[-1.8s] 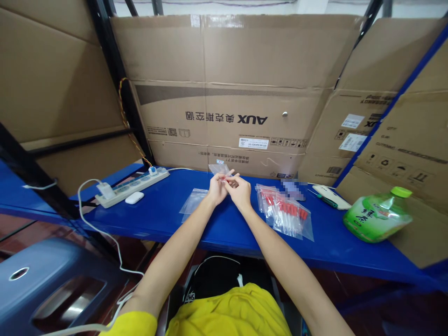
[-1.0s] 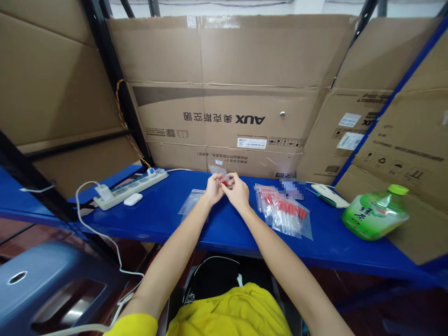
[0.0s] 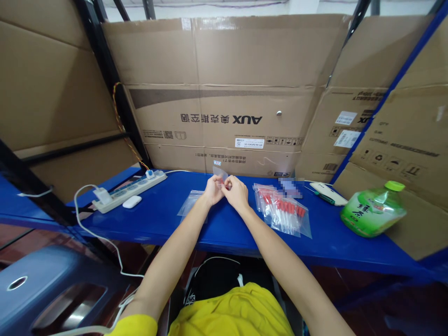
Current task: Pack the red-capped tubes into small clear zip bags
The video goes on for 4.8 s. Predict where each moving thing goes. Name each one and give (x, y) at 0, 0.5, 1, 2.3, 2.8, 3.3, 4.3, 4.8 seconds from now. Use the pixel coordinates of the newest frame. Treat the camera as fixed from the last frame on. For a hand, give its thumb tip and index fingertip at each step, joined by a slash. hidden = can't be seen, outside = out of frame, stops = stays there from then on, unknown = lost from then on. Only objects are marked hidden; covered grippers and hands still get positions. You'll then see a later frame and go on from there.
clear zip bag: (221, 174) (213, 174) (207, 175) (211, 172) (217, 172) (211, 173) (195, 172) (191, 173)
red-capped tube: hidden hidden (231, 193) (217, 179) (223, 180) (216, 179) hidden hidden
red-capped tube: hidden hidden hidden hidden hidden hidden (228, 193) (220, 182)
left hand: (222, 178)/(221, 178) (215, 174)/(217, 172) (207, 173)/(209, 170) (213, 173)/(220, 166) (220, 176)/(228, 167) (212, 174)/(213, 170) (196, 172)/(196, 167) (192, 172)/(192, 166)
right hand: (224, 185)/(225, 187) (233, 181)/(231, 180) (241, 196)/(239, 194) (220, 184)/(221, 181) (224, 181)/(226, 180) (235, 178)/(232, 175) (237, 194)/(234, 192) (226, 185)/(227, 184)

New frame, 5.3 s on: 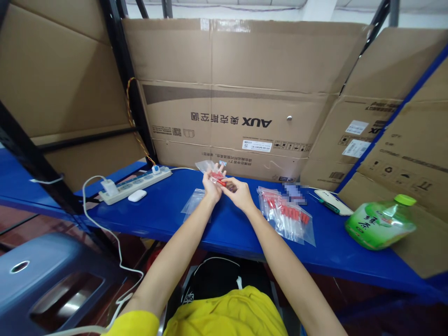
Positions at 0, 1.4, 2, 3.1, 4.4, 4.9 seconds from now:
clear zip bag: (209, 170) (228, 172) (229, 174) (230, 173) (228, 173) (233, 175)
red-capped tube: (220, 181) (230, 182) (232, 184) hidden hidden hidden
left hand: (212, 170)/(214, 161) (228, 177)/(229, 177) (229, 176)/(230, 178) (231, 176)/(231, 178) unknown
right hand: (223, 187)/(221, 184) (227, 184)/(228, 184) (229, 183)/(229, 183) (232, 183)/(229, 185) (224, 189)/(220, 184) (241, 175)/(239, 176)

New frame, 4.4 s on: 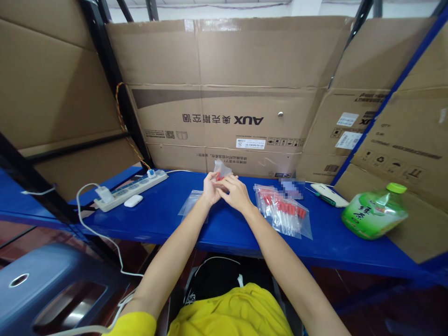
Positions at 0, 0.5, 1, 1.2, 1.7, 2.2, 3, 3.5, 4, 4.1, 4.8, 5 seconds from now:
clear zip bag: (222, 173) (228, 175) (233, 184) (229, 185) (229, 186) (230, 187) (228, 187) (227, 187) stops
right hand: (219, 189)/(215, 185) (235, 174)/(234, 175) (238, 170)/(238, 174) (236, 171)/(236, 174) (233, 175)/(235, 179) (232, 174)/(234, 179) (233, 174)/(234, 178) (235, 174)/(236, 177) (235, 174)/(236, 177) (235, 174)/(236, 177) (234, 180)/(235, 182) (236, 182)/(236, 183)

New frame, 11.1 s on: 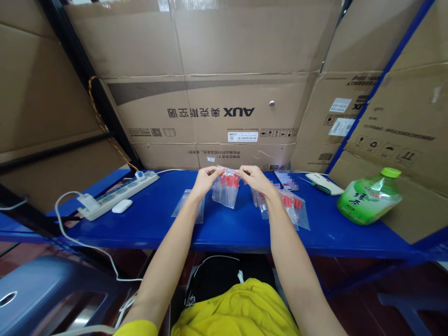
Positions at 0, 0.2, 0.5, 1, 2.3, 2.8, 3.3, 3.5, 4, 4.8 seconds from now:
clear zip bag: (226, 188) (228, 187) (247, 175) (262, 166) (263, 192) stops
clear zip bag: hidden hidden hidden hidden (196, 204) (199, 199) (211, 187) (219, 174) stops
left hand: (226, 169)/(225, 173) (225, 168)/(223, 173) (215, 163)/(215, 169) (211, 167)/(211, 173) (195, 185)/(188, 182) (197, 183)/(199, 184) (213, 167)/(214, 167) (221, 158)/(220, 162) (223, 165)/(222, 174) (224, 169)/(223, 176)
right hand: (234, 171)/(243, 180) (236, 170)/(246, 178) (252, 158)/(258, 169) (281, 151)/(280, 161) (243, 172)/(242, 172) (208, 183)/(207, 176) (221, 174)/(219, 175) (228, 169)/(227, 171) (225, 169)/(226, 172) (225, 172)/(226, 175)

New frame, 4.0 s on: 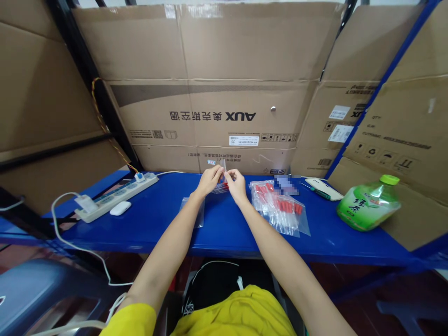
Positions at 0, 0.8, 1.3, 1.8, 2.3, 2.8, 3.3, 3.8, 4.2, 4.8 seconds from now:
clear zip bag: (221, 177) (220, 177) (223, 178) (227, 177) (228, 177) (230, 168) (217, 169) (206, 172) (195, 175) (190, 174)
red-capped tube: hidden hidden hidden hidden hidden hidden hidden hidden (226, 190) (225, 175)
left hand: (224, 168)/(223, 178) (224, 172)/(223, 179) (226, 174)/(224, 180) (225, 173)/(223, 178) (229, 174)/(226, 179) (222, 165)/(225, 177) (214, 160)/(223, 166) (202, 161)/(211, 164) (187, 164)/(198, 164) (180, 165)/(189, 166)
right hand: (226, 172)/(227, 176) (226, 175)/(226, 178) (226, 176)/(227, 179) (237, 176)/(238, 175) (234, 177)/(237, 177) (239, 169)/(244, 171) (225, 176)/(231, 175) (226, 178)/(228, 179) (238, 192)/(232, 189) (230, 176)/(226, 177)

